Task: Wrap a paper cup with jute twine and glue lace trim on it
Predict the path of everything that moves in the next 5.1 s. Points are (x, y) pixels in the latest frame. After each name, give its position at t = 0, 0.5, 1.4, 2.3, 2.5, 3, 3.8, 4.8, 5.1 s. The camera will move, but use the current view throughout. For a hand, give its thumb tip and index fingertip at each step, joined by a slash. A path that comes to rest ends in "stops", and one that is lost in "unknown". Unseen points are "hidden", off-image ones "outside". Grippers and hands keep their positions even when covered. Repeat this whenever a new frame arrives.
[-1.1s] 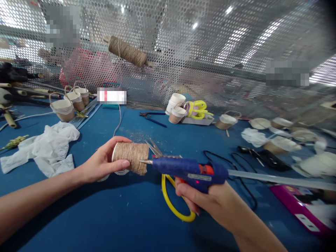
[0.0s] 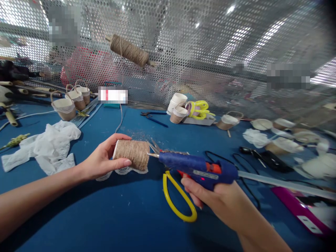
twine-wrapped paper cup: (132, 155) (133, 155) (130, 153) (131, 155) (129, 153) (125, 141) (129, 148) stops
blue hot glue gun: (198, 168) (198, 167) (194, 172) (195, 171) (193, 173) (199, 136) (179, 143) stops
left hand: (131, 163)/(130, 142) (131, 165)/(129, 142) (132, 150)/(128, 145) (133, 153)/(129, 146) (131, 146)/(128, 145) (128, 149)/(126, 139) (129, 159)/(124, 146) (117, 167)/(111, 169) (117, 171)/(113, 171)
right hand: (179, 176)/(187, 190) (178, 175)/(188, 192) (176, 179)/(182, 191) (176, 181)/(182, 191) (175, 181)/(181, 190) (186, 144)/(187, 146) (180, 143)/(182, 145) (143, 168)/(141, 165) (143, 170)/(141, 172)

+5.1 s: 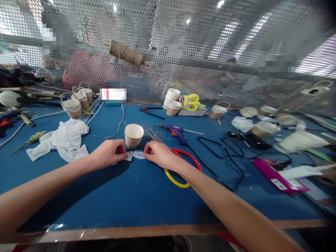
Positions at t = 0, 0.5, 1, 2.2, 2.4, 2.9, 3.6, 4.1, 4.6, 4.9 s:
twine-wrapped paper cup: (134, 136) (134, 136) (134, 136) (134, 135) (134, 135) (134, 135) (140, 163) (143, 171) (140, 153) (138, 150)
white lace trim strip: (133, 155) (133, 148) (132, 141) (131, 139) (132, 139) (132, 139) (138, 149) (140, 157) (142, 137) (141, 138)
left hand: (126, 155)/(122, 155) (126, 150)/(124, 152) (126, 141)/(120, 142) (126, 139)/(119, 141) (127, 139)/(119, 141) (127, 138)/(120, 140) (127, 149)/(119, 151) (127, 152)/(121, 154) (125, 132)/(119, 136) (141, 154)/(141, 152)
right hand: (146, 154)/(145, 156) (145, 145)/(143, 147) (143, 141)/(146, 143) (142, 138)/(144, 140) (143, 138)/(144, 139) (142, 137)/(142, 131) (153, 149)/(154, 153) (155, 156)/(156, 160) (154, 142)/(153, 145) (153, 143)/(152, 146)

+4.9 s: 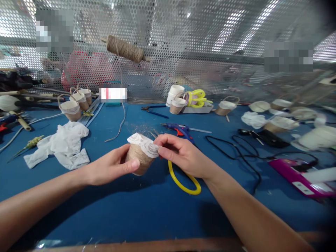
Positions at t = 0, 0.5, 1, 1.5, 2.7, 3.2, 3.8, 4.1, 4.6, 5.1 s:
twine-wrapped paper cup: (141, 155) (139, 157) (141, 160) (142, 161) (140, 158) (140, 158) (137, 162) (137, 161) (138, 167) (137, 170)
white lace trim strip: (143, 143) (141, 153) (143, 156) (144, 156) (143, 153) (144, 153) (142, 152) (141, 154) (139, 154) (138, 156)
left hand: (144, 162)/(144, 157) (150, 171)/(143, 156) (153, 176)/(140, 161) (153, 176)/(140, 160) (152, 170)/(140, 162) (152, 168)/(142, 158) (147, 164)/(142, 162) (150, 168)/(142, 158) (146, 167)/(143, 149) (135, 147)/(130, 148)
right hand: (157, 147)/(157, 151) (153, 157)/(151, 150) (151, 156)/(154, 161) (152, 151)/(155, 160) (153, 153)/(157, 162) (154, 147)/(155, 158) (153, 151)/(154, 157) (149, 156)/(149, 155) (147, 165)/(152, 168) (146, 166)/(150, 168)

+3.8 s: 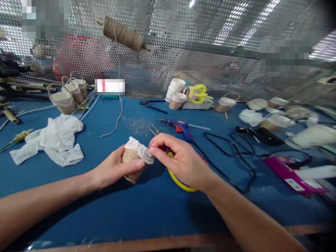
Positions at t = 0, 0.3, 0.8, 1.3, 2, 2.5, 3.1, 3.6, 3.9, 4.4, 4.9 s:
twine-wrapped paper cup: (134, 159) (135, 158) (135, 165) (134, 168) (135, 168) (136, 168) (139, 148) (134, 154) (135, 155) (145, 139) (140, 149)
white lace trim strip: (140, 149) (139, 150) (137, 151) (135, 153) (136, 157) (136, 154) (144, 161) (140, 163) (140, 164) (151, 145) (137, 141)
left hand: (146, 162)/(140, 158) (149, 166)/(139, 154) (144, 165)/(141, 145) (133, 144)/(127, 144) (136, 152)/(127, 153) (134, 148)/(126, 150) (136, 169)/(132, 152) (143, 172)/(138, 141) (144, 173)/(137, 142) (145, 174)/(140, 146) (131, 145)/(127, 156)
right hand: (152, 148)/(153, 154) (148, 153)/(147, 152) (145, 162)/(150, 166) (144, 163)/(148, 166) (143, 165)/(147, 165) (144, 160)/(147, 166) (153, 152)/(156, 158) (148, 156)/(148, 159) (146, 157)/(147, 160) (159, 140)/(158, 142) (152, 149)/(152, 154)

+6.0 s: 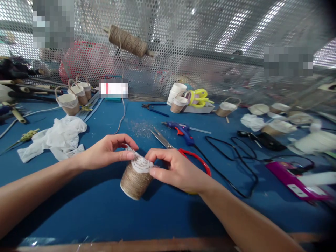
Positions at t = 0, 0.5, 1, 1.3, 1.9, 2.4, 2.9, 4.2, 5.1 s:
twine-wrapped paper cup: (136, 178) (140, 178) (144, 186) (145, 181) stops
white lace trim strip: (141, 164) (142, 168) (144, 174) (143, 168) (143, 169) stops
left hand: (137, 156)/(136, 152) (135, 154)/(131, 154) (139, 174)/(145, 154) (136, 163)/(133, 153) (136, 161)/(126, 160) (135, 167)/(127, 166) (136, 169)/(129, 168) (145, 172)/(136, 176) (140, 167)/(132, 170)
right hand: (150, 169)/(148, 171) (154, 173)/(155, 176) (160, 179)/(162, 180) (160, 174)/(161, 174) (158, 176)/(158, 175) (156, 178)/(149, 173) (150, 167)/(152, 169) (144, 178)/(149, 174) (146, 169)/(147, 168)

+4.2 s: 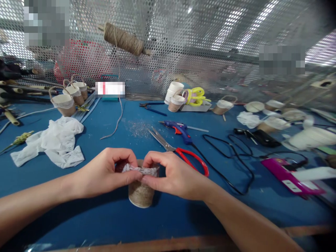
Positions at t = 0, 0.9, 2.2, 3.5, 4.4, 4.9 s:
twine-wrapped paper cup: (142, 186) (141, 184) (141, 173) (142, 171) (143, 172) (142, 177)
left hand: (143, 173)/(133, 177) (137, 168)/(129, 171) (137, 170)/(131, 171) (135, 166)/(132, 170) (136, 163)/(132, 167) (138, 162)/(132, 159)
right hand: (142, 179)/(147, 175) (143, 170)/(144, 169) (144, 172)/(149, 173) (143, 172)/(147, 173) (140, 169)/(146, 168) (141, 167)/(148, 170)

